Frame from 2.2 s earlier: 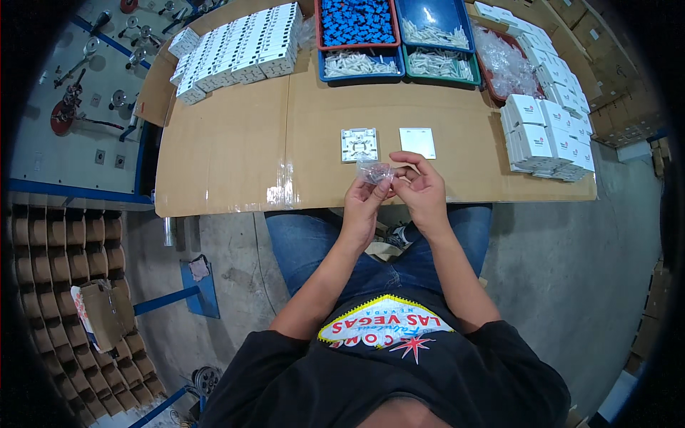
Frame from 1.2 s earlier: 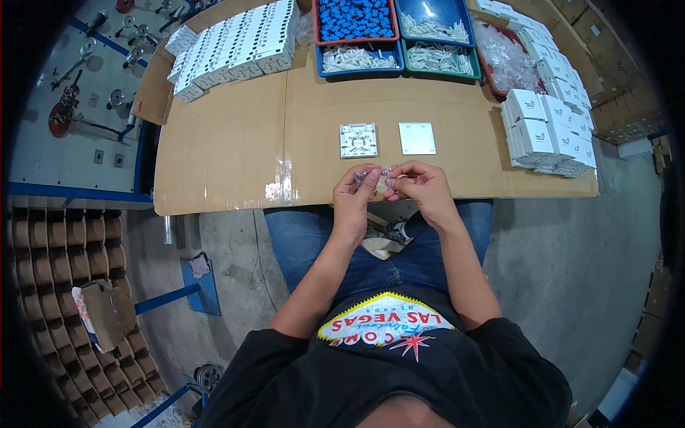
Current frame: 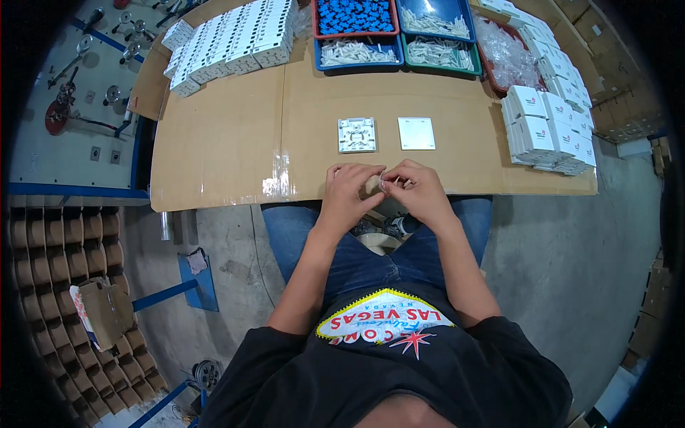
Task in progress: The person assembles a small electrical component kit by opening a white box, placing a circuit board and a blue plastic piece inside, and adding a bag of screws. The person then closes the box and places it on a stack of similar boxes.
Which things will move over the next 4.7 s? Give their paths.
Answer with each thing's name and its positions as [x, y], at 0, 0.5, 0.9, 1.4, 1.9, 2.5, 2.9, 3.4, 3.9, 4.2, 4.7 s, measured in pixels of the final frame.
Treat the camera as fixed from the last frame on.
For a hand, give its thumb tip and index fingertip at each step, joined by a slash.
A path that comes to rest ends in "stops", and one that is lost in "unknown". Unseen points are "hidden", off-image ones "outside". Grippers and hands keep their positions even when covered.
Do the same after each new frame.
small clear zip bag: [374, 184] [371, 183] [386, 179] [390, 183] [386, 181] [367, 176] [391, 164] [387, 165] [388, 165] [389, 164] [386, 160]
small white wall plug: hidden hidden hidden hidden hidden hidden hidden hidden hidden [446, 49] [401, 144]
left hand: [385, 196]/[381, 167] [380, 191]/[377, 169] [391, 196]/[382, 165] [394, 197]/[387, 168] [390, 192]/[381, 163] [376, 178]/[366, 160] [398, 167]/[388, 149] stops
right hand: [387, 184]/[386, 177] [390, 181]/[388, 178] [398, 166]/[387, 165] [398, 166]/[381, 170] [395, 179]/[375, 178] [401, 161]/[391, 166] [447, 83]/[445, 81] [454, 55]/[457, 55] [448, 50]/[449, 49] [447, 45]/[449, 45] [406, 136]/[407, 134]

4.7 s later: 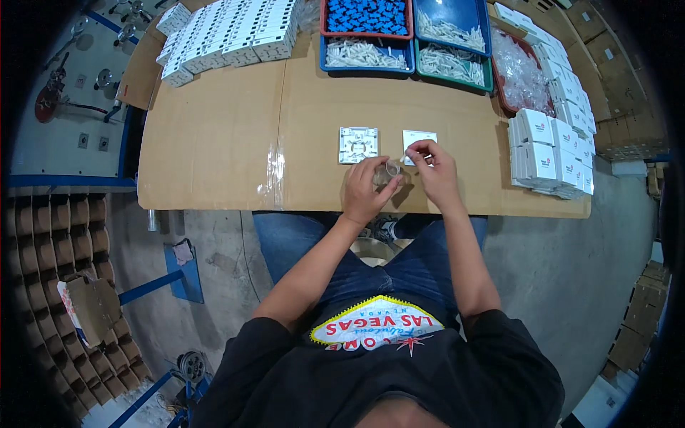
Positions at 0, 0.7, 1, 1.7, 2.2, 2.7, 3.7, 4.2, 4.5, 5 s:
right hand: [409, 150]/[411, 148] [392, 168]/[393, 169] [390, 167]/[389, 168] [389, 166]/[385, 168] [385, 167]/[380, 166] [384, 165]/[378, 161] [389, 162]/[386, 162] [404, 148]/[398, 148] [410, 87]/[410, 85] [392, 61]/[391, 61]

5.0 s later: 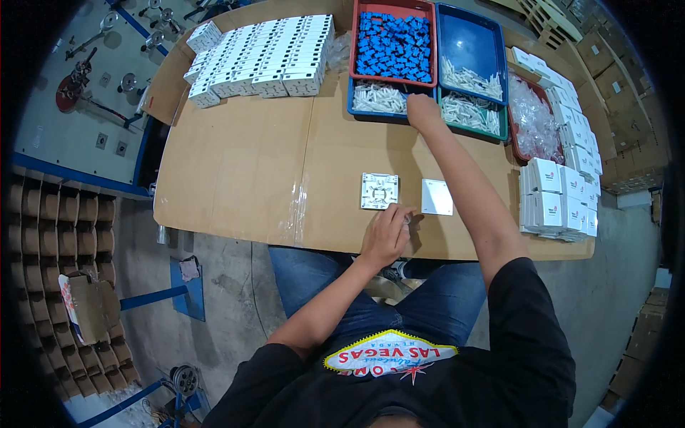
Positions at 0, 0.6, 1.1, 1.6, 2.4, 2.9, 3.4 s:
thin translucent sleeve: hidden [415, 97] hidden hidden [412, 209] hidden hidden
left hand: [410, 224]/[411, 209] [419, 231]/[414, 210] [416, 228]/[411, 204] [414, 224]/[405, 196] stops
right hand: [416, 106]/[415, 106] [426, 97]/[421, 94] [421, 105]/[416, 101] [434, 148]/[429, 142] [419, 216]/[419, 209] [415, 210]/[412, 207] [438, 177]/[436, 174]

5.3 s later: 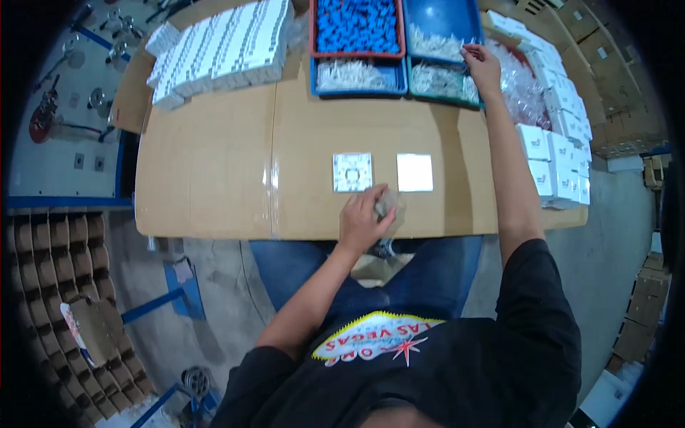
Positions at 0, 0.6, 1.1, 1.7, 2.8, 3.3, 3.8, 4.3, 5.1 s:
small white wall plug: [462, 49] [395, 197] hidden hidden hidden hidden hidden hidden hidden
small white wall plug: hidden hidden hidden hidden hidden [420, 158] [393, 194] hidden hidden
right hand: [463, 51]/[464, 49] [401, 200]/[400, 195] [397, 194]/[395, 194] [392, 194]/[388, 193] [441, 82]/[442, 80] [424, 156]/[424, 152] [400, 200]/[397, 195] [387, 200]/[386, 201] [391, 87]/[393, 81]

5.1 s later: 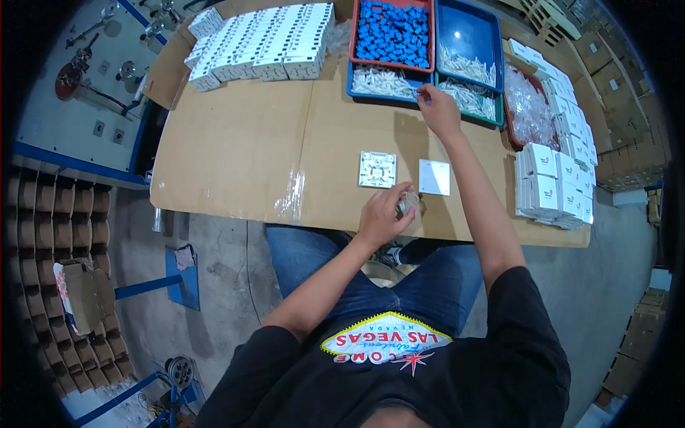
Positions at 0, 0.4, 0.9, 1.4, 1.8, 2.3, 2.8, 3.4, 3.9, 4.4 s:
small clear zip bag: [409, 204] [409, 205] [409, 202] [405, 167] [416, 194] [419, 209] [414, 211] stops
thin translucent sleeve: hidden hidden [420, 75] [439, 124] [437, 171] [428, 206] [425, 208] [421, 209] stops
left hand: [412, 209]/[408, 184] [415, 210]/[409, 186] [413, 206]/[406, 182] [390, 150]/[416, 150] [399, 176]/[431, 171] [410, 192]/[437, 188] [404, 189]/[428, 191] [412, 202]/[414, 196] [404, 202]/[409, 194] [403, 201]/[406, 193]
right hand: [417, 98]/[419, 93] [407, 92]/[407, 85] [425, 80]/[426, 77] [456, 135]/[455, 127] [458, 173]/[458, 164] [447, 200]/[447, 194] [431, 215]/[431, 205] [436, 207]/[437, 193] [437, 202]/[436, 190] [430, 199]/[427, 191]

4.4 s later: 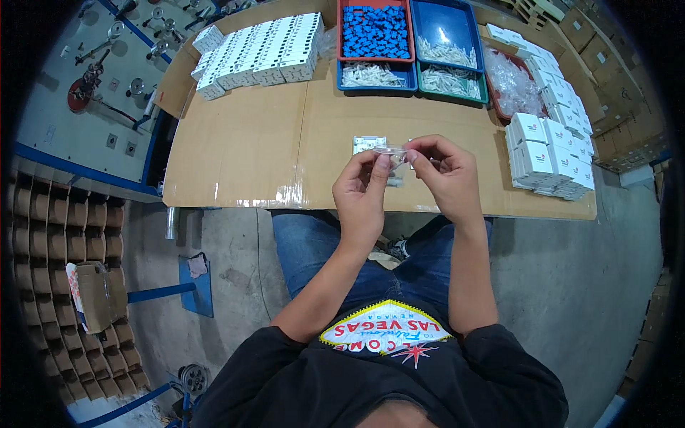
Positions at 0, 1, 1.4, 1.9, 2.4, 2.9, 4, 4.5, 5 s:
small clear zip bag: [394, 166] [392, 167] [391, 169] [390, 168] [383, 173] [386, 169] [385, 189] [379, 195] [372, 153]
left hand: [384, 159]/[387, 154] [383, 158]/[386, 154] [385, 160]/[388, 156] [378, 158]/[383, 153] [371, 158]/[375, 154] [376, 156]/[378, 153] [379, 179]/[386, 176] [379, 185]/[381, 178] [364, 153]/[365, 146]
right hand: [408, 154]/[406, 149] [403, 152]/[401, 150] [399, 155]/[399, 153] [398, 154]/[399, 154] [391, 159]/[392, 157] [392, 157]/[391, 157] [395, 179]/[395, 179] [389, 188]/[386, 183] [378, 155]/[378, 151]

